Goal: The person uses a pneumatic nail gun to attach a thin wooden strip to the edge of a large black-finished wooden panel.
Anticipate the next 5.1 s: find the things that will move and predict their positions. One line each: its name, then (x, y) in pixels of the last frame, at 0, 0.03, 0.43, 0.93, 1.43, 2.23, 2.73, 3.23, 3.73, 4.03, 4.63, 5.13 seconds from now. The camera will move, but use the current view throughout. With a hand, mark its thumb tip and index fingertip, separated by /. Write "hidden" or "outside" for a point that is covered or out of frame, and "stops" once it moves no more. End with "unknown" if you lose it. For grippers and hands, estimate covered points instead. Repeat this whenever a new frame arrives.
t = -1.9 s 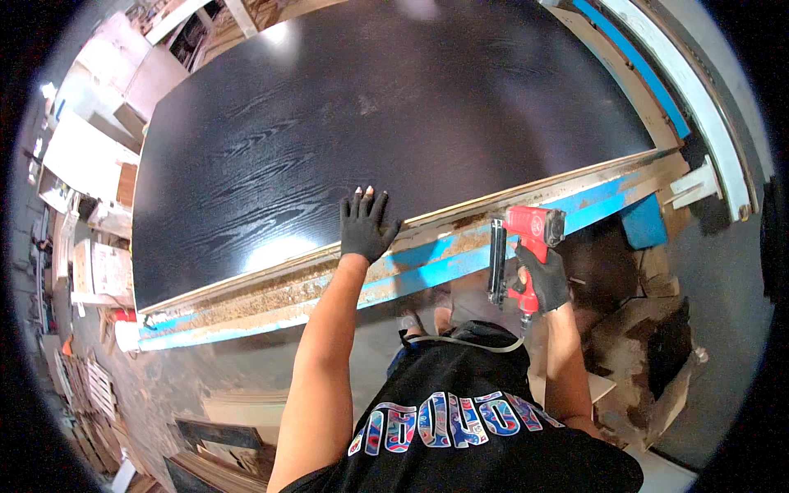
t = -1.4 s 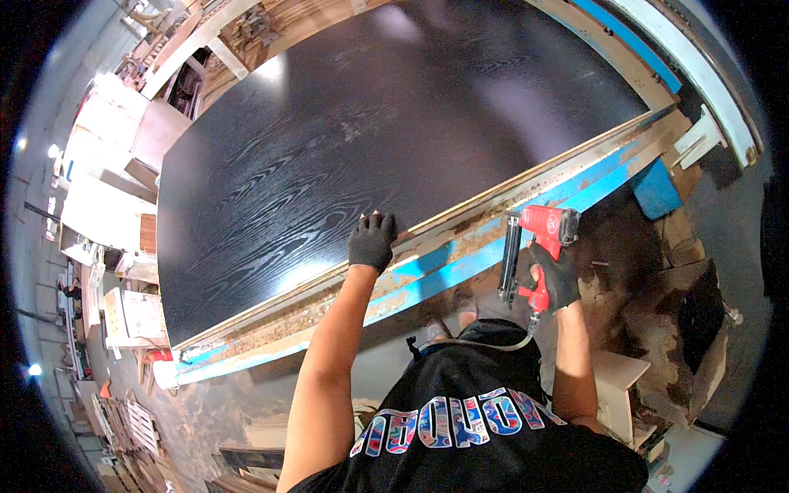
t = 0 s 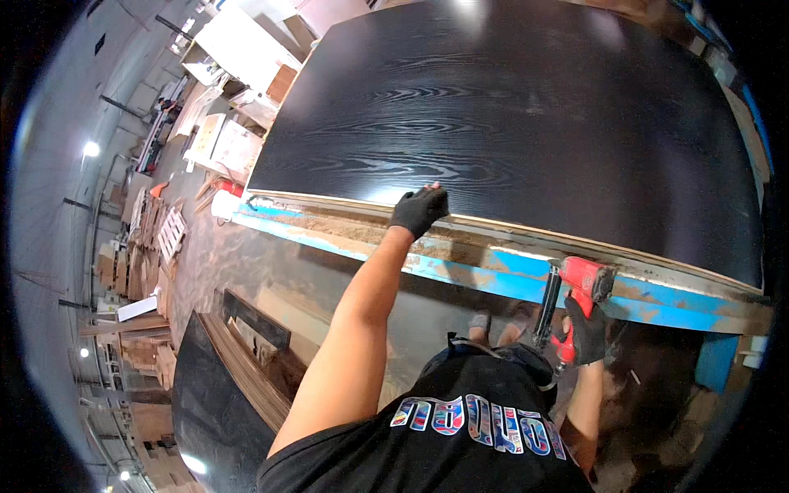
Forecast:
red pneumatic nail gun with air hose: (577, 293) (577, 292) (574, 287) (571, 303) (592, 381) (708, 414) hidden hidden (750, 141) (748, 138) stops
left hand: (445, 208)/(443, 193) (444, 207)/(442, 193) (445, 207)/(436, 202) (445, 199)/(436, 199) (435, 206)/(433, 195) (595, 210)/(591, 191) (708, 237)/(707, 214) (720, 209)/(718, 188) (725, 204)/(723, 183) stops
right hand: (571, 299)/(570, 295) (572, 299)/(571, 295) (572, 295)/(571, 303) (554, 316)/(561, 303) (582, 382)/(576, 382) (693, 421)/(705, 406) unknown

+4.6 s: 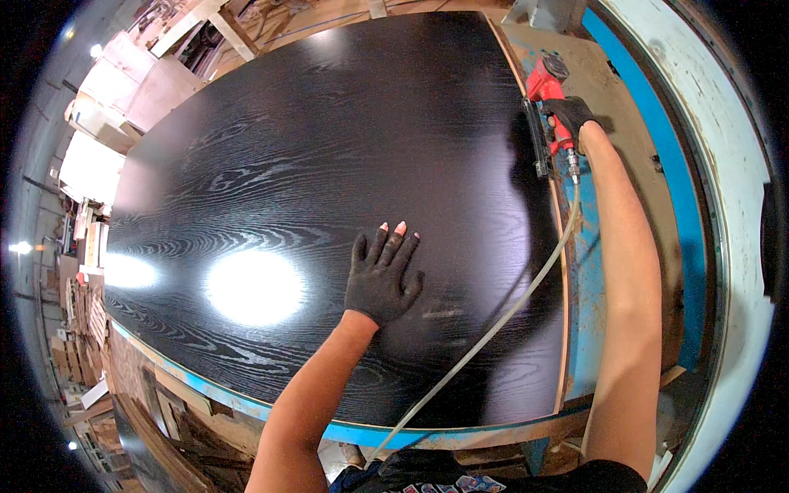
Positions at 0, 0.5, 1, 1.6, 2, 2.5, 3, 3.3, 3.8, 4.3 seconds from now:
red pneumatic nail gun with air hose: (549, 100) (548, 91) (535, 83) (550, 89) (516, 60) (515, 44) (517, 38) (523, 40) (519, 41) (546, 84)
right hand: (542, 107)/(548, 115) (541, 98)/(545, 103) (529, 88)/(533, 95) (543, 94)/(548, 100) (508, 61)/(514, 68) (517, 39)/(524, 44) (508, 37)/(513, 43) (515, 38)/(518, 45) (510, 37)/(515, 45) (544, 82)/(542, 85)

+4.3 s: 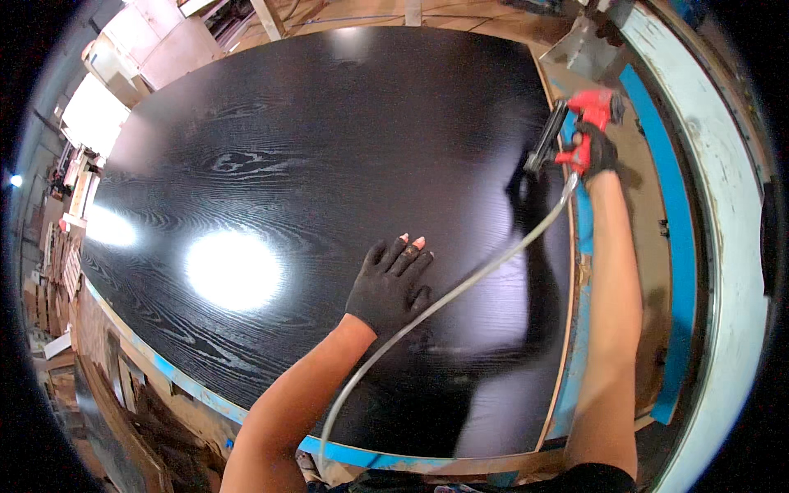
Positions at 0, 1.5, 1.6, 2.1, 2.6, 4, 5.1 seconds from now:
red pneumatic nail gun with air hose: (582, 123) hidden hidden outside (467, 453) (474, 459) (489, 456)
left hand: (424, 286)/(429, 255) (347, 396)/(349, 369) (346, 398)/(347, 370) (330, 401)/(330, 379) (330, 400)/(335, 378) (328, 385)/(334, 363) (333, 375)/(335, 347)

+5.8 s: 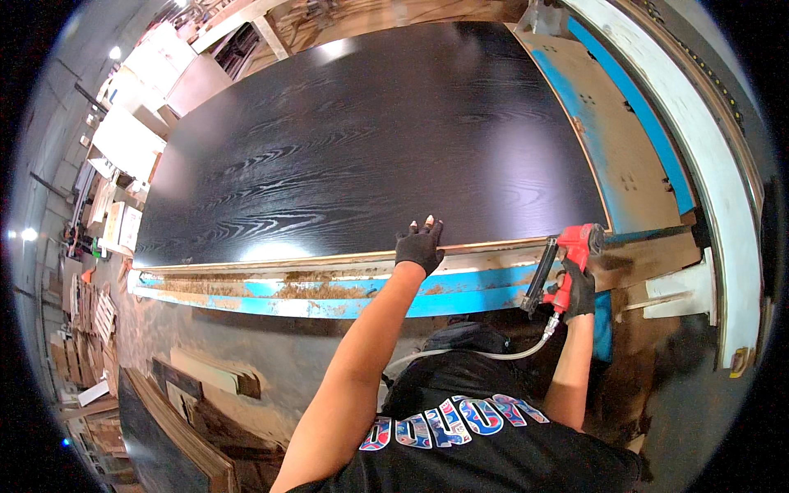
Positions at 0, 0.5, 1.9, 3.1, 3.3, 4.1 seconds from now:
red pneumatic nail gun with air hose: (570, 256) (570, 258) (564, 253) (568, 231) (527, 222) (250, 296)
left hand: (441, 250)/(438, 223) (441, 251)/(439, 222) (444, 244)/(440, 220) (462, 259)/(455, 249) (471, 287)/(469, 269) (276, 365)/(281, 355)
right hand: (567, 260)/(565, 261) (567, 261)/(565, 263) (563, 257)/(561, 260) (568, 236)/(563, 228) (532, 238)/(525, 225) (242, 318)/(244, 285)

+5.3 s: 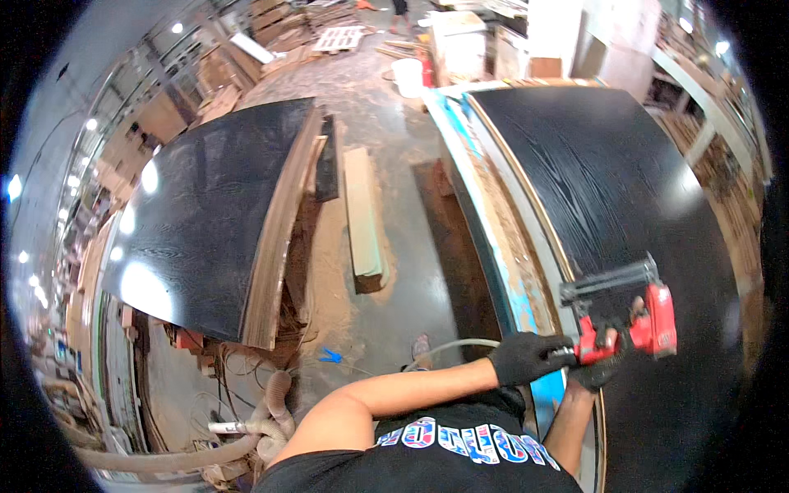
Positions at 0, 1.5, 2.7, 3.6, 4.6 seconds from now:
red pneumatic nail gun with air hose: (629, 320) (373, 123) (296, 420) (276, 412) (292, 407)
left hand: (567, 362)/(566, 344) (399, 205)/(405, 211) (310, 413)/(322, 421) (279, 428)/(279, 425) (319, 385)/(324, 388)
right hand: (621, 329)/(627, 306) (422, 135)/(412, 135) (435, 255)/(440, 254) (455, 266)/(460, 268) (461, 307)/(470, 309)

